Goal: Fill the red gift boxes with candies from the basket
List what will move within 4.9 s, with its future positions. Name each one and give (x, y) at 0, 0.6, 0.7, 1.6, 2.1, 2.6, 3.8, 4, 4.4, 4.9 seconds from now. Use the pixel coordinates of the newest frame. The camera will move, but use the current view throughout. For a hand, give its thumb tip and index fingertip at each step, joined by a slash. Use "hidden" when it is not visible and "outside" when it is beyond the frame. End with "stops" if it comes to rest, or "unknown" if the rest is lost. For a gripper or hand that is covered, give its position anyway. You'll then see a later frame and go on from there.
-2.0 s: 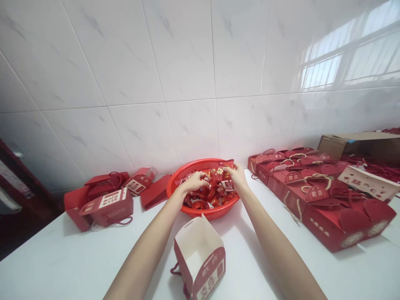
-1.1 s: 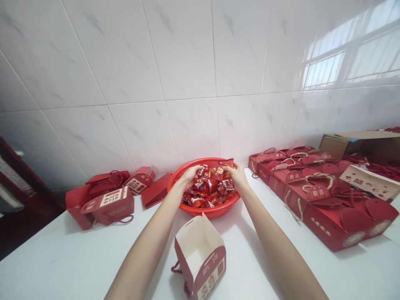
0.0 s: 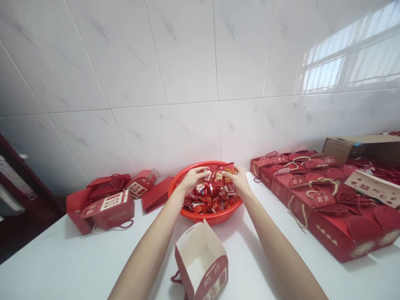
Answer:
red gift box with cream label: (202, 264) (202, 264) (202, 264) (202, 264) (202, 264) (202, 264) (200, 280) (197, 276) (193, 271) (196, 265)
red snack packet with yellow circle: (226, 172) (225, 173) (225, 173) (217, 193) (213, 198) (209, 201) (198, 285) (194, 281) (190, 284) (189, 273)
small red wrapped candies: (206, 175) (209, 178) (209, 177) (187, 233) (199, 268) (199, 268) outside hidden hidden hidden
left hand: (213, 172)/(210, 171) (215, 176)/(210, 176) (215, 176)/(211, 174) (196, 235)/(207, 227) (204, 238)/(211, 240) (195, 247)/(198, 241) outside/(194, 249) outside/(197, 245) outside/(202, 239) (170, 287)/(198, 229)
right hand: (221, 171)/(225, 167) (218, 172)/(223, 169) (218, 172)/(222, 168) (211, 185)/(212, 180) (206, 190)/(207, 184) (203, 194)/(202, 187) (208, 259)/(192, 265) (209, 254)/(201, 267) (200, 271)/(209, 293) (194, 268)/(197, 282)

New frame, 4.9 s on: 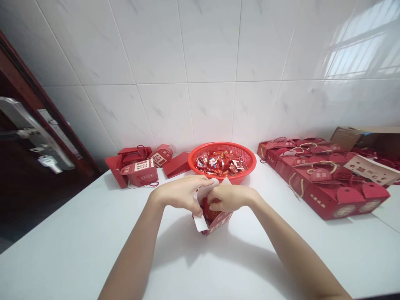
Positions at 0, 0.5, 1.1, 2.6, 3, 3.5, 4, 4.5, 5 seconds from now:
red gift box with cream label: (212, 210) (213, 209) (217, 210) (222, 214) (213, 211) (222, 212) (228, 210) (221, 210) (217, 206)
left hand: (200, 212)/(217, 184) (203, 206)/(212, 181) (208, 202)/(216, 182) (221, 208)/(224, 197) (210, 201)/(216, 192) (213, 193)/(217, 187) (196, 194)/(202, 177) (204, 198)/(208, 184) (213, 202)/(210, 181)
right hand: (214, 207)/(217, 214) (224, 203)/(213, 204) (228, 208)/(228, 208) (232, 191)/(221, 193) (230, 198)/(221, 194) (226, 218)/(224, 193) (233, 206)/(232, 192) (232, 207)/(228, 193) (232, 212)/(228, 198)

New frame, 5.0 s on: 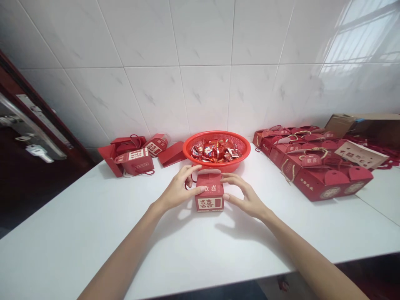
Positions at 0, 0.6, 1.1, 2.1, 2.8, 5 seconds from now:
red gift box with cream label: (209, 191) (204, 189) (202, 185) (218, 190) (241, 196) hidden
left hand: (205, 186)/(203, 168) (194, 177)/(199, 172) (193, 181)/(197, 175) (208, 187)/(209, 179) (209, 184)/(209, 177) (221, 200)/(221, 193)
right hand: (223, 195)/(220, 183) (224, 192)/(221, 182) (222, 196)/(218, 185) (220, 207)/(224, 169) (243, 201)/(242, 171) unknown

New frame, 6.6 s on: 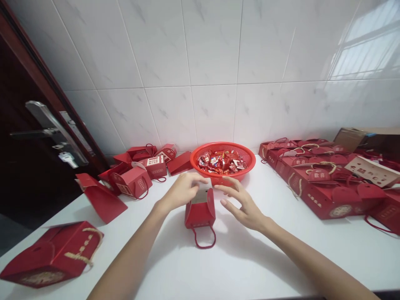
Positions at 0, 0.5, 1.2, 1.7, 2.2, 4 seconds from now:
red gift box with rounded flaps: (200, 208) (209, 209) (211, 209) (212, 210) (213, 205) (220, 200)
left hand: (198, 187)/(210, 184) (201, 200)/(207, 180) (204, 212)/(211, 187) (204, 210)/(210, 185) unknown
right hand: (223, 201)/(215, 189) (223, 194)/(228, 196) (229, 198)/(221, 200) (226, 206)/(218, 199) (226, 214)/(219, 184) (246, 175)/(243, 176)

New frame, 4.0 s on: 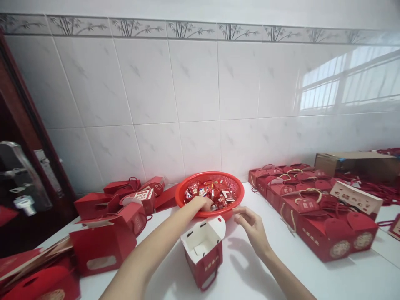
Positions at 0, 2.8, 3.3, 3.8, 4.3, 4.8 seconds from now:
red and white wrapped candy: hidden (200, 179) (190, 182) (195, 191) (202, 231) (200, 263)
red and gold wrapped candies: hidden (200, 190) (195, 191) (192, 193) (178, 189) (196, 186)
left hand: (222, 201)/(219, 199) (199, 173)/(204, 169) (199, 177)/(208, 174) (209, 195)/(211, 176) (195, 184)/(190, 171) (198, 180)/(200, 184)
right hand: (235, 213)/(233, 213) (207, 190)/(210, 185) (205, 205)/(202, 198) (197, 190)/(202, 199) (206, 214)/(206, 213) (200, 197)/(197, 191)

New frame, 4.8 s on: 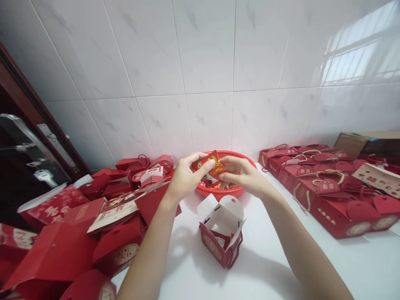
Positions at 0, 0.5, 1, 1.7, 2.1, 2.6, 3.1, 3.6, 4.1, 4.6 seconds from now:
red gift box with rounded flaps: (221, 234) (221, 234) (221, 234) (221, 234) (221, 234) (221, 236) (236, 243) (243, 246) (242, 243) (240, 240)
red and gold wrapped candies: (212, 164) (213, 163) (215, 164) (226, 188) (220, 229) (220, 229) hidden hidden hidden hidden
left hand: (215, 157)/(216, 162) (212, 153)/(210, 157) (209, 151)/(208, 158) (215, 182)/(215, 164) (210, 185)/(214, 182) (211, 219)/(213, 210) (234, 232)/(244, 211) (243, 250)/(236, 231) (245, 226)/(232, 203) (229, 215)/(227, 202)
right hand: (216, 176)/(212, 169) (221, 174)/(216, 160) (223, 175)/(218, 156) (223, 184)/(226, 182) (222, 195)/(220, 197) (233, 224)/(227, 210) (236, 218)/(238, 196) (248, 215)/(243, 199) (245, 213)/(237, 201) (243, 218)/(232, 204)

